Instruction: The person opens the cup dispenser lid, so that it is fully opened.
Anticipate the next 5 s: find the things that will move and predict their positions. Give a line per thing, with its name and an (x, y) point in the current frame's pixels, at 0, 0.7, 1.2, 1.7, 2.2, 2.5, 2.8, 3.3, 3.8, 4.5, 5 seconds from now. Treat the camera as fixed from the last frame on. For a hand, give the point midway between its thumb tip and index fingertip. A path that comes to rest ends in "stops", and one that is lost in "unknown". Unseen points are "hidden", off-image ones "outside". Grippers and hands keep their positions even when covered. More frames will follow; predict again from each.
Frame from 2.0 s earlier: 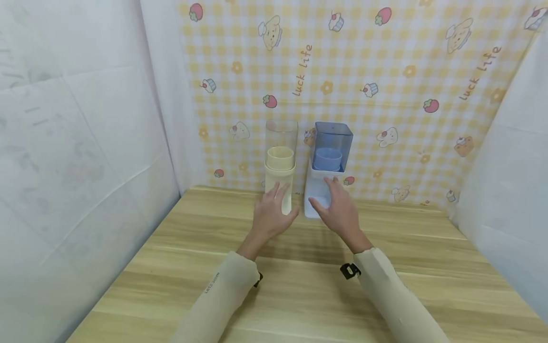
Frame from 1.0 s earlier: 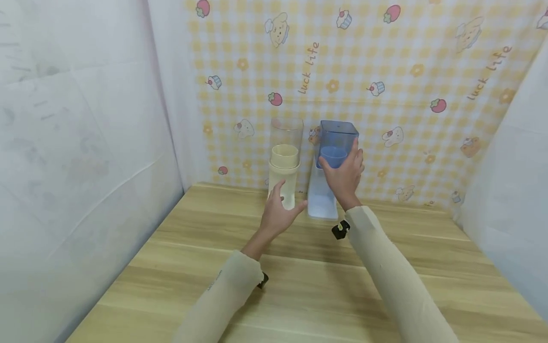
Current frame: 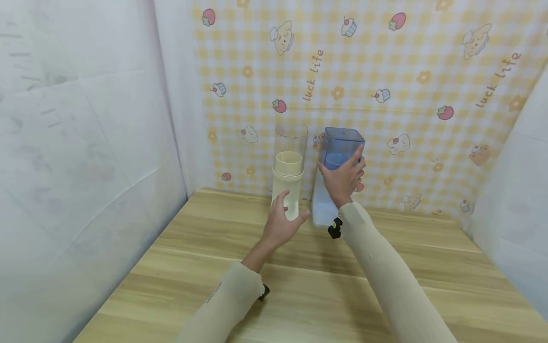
light blue cup dispenser stand: (327, 191) (327, 194) (325, 199) (322, 211) (310, 238) (304, 250) (301, 260) (305, 264) stops
translucent blue square dispenser lid: (342, 151) (341, 154) (341, 157) (340, 170) (327, 190) (319, 199) (316, 207) (320, 211) stops
left hand: (296, 201) (293, 202) (294, 205) (291, 204) (288, 208) (286, 213) (287, 220) (295, 231) stops
right hand: (339, 152) (339, 154) (345, 160) (348, 175) (346, 196) (337, 206) (337, 214) (343, 218) (343, 209) (337, 210) (336, 209)

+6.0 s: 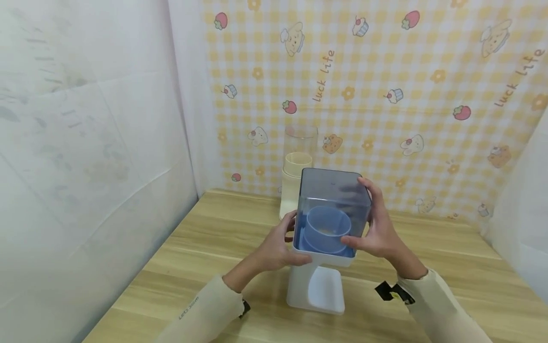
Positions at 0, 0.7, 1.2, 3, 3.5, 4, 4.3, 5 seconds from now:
translucent blue square dispenser lid: (332, 209) (334, 209) (334, 209) (408, 201) (433, 223) (429, 244) (425, 253) (401, 272)
right hand: (346, 208) (351, 211) (351, 208) (438, 207) (465, 229) (461, 249) (454, 260) (429, 276)

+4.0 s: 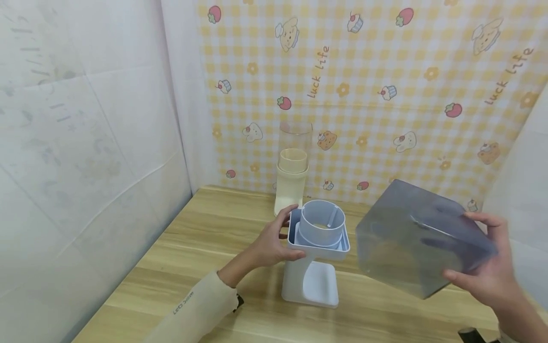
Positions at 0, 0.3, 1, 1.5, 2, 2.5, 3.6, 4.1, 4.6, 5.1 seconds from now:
light blue cup dispenser stand: (313, 254) (312, 254) (311, 253) (309, 252) (308, 248) (306, 239) (321, 226) (329, 209) (330, 206) (335, 204)
translucent blue square dispenser lid: (421, 238) (417, 247) (394, 266) (385, 270) (384, 274) (383, 274) (364, 281) (360, 276) (350, 269) (349, 267)
left hand: (301, 228) (301, 228) (299, 226) (296, 222) (295, 220) (285, 213) (311, 203) (319, 186) (323, 185) (327, 184)
right hand: (452, 242) (445, 253) (420, 269) (409, 274) (408, 277) (408, 276) (386, 280) (379, 275) (368, 266) (365, 263)

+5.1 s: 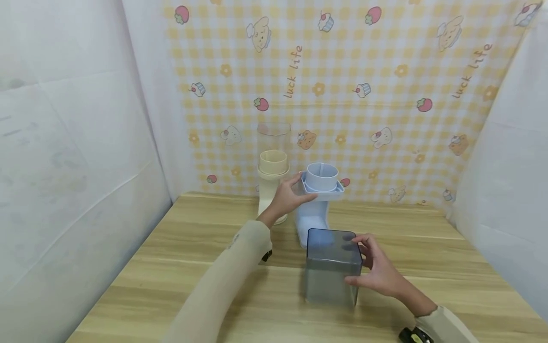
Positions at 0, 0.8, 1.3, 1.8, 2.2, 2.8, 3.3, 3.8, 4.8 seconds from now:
light blue cup dispenser stand: (316, 203) (316, 196) (316, 192) (314, 190) (313, 187) (313, 184) stops
translucent blue square dispenser lid: (332, 266) (332, 257) (329, 252) (325, 245) (323, 239) (322, 231) (320, 225) (321, 224) (309, 232)
left hand: (307, 184) (308, 180) (308, 177) (308, 175) (308, 174) (307, 174) (307, 174) (307, 174) (293, 180)
right hand: (348, 261) (348, 253) (346, 251) (342, 246) (341, 241) (338, 233) (336, 227) (336, 225) (344, 205)

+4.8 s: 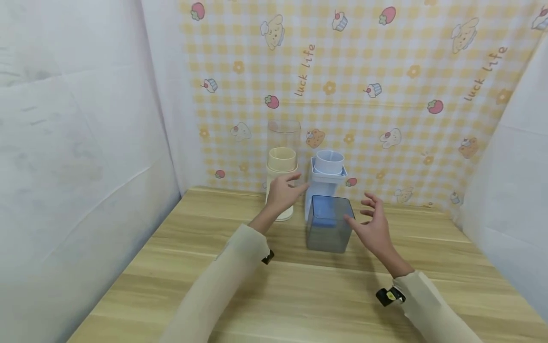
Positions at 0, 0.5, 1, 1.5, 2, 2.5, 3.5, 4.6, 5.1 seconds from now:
cream cup dispenser stand: (277, 175) (277, 175) (277, 175) (277, 175) (277, 175) (279, 181) (272, 185) (267, 200) (281, 222)
clear rounded dispenser lid: (283, 142) (283, 142) (283, 142) (283, 142) (283, 142) (283, 142) (282, 146) (286, 150) (302, 168)
left hand: (303, 178) (280, 176) (271, 178) (273, 182) (274, 183) (274, 184) (266, 186) (255, 195) (263, 201)
right hand: (353, 204) (340, 187) (314, 170) (291, 149) (284, 135) (280, 139) (281, 144) (291, 150) (311, 168)

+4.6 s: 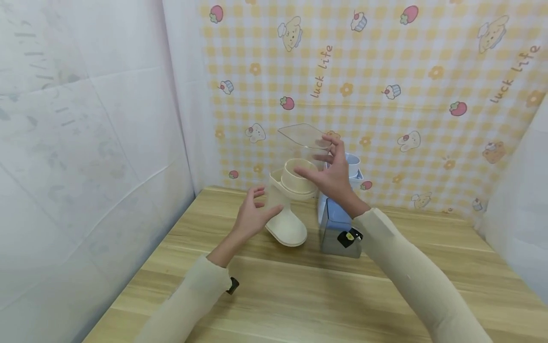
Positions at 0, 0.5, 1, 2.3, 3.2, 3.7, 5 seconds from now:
cream cup dispenser stand: (284, 203) (298, 226) (312, 251) (320, 274) stops
clear rounded dispenser lid: (302, 152) (319, 171) (332, 192) (340, 217) stops
left hand: (270, 196) (278, 204) (293, 222) (309, 245) stops
right hand: (308, 153) (328, 172) (346, 195) (354, 218) (350, 219) stops

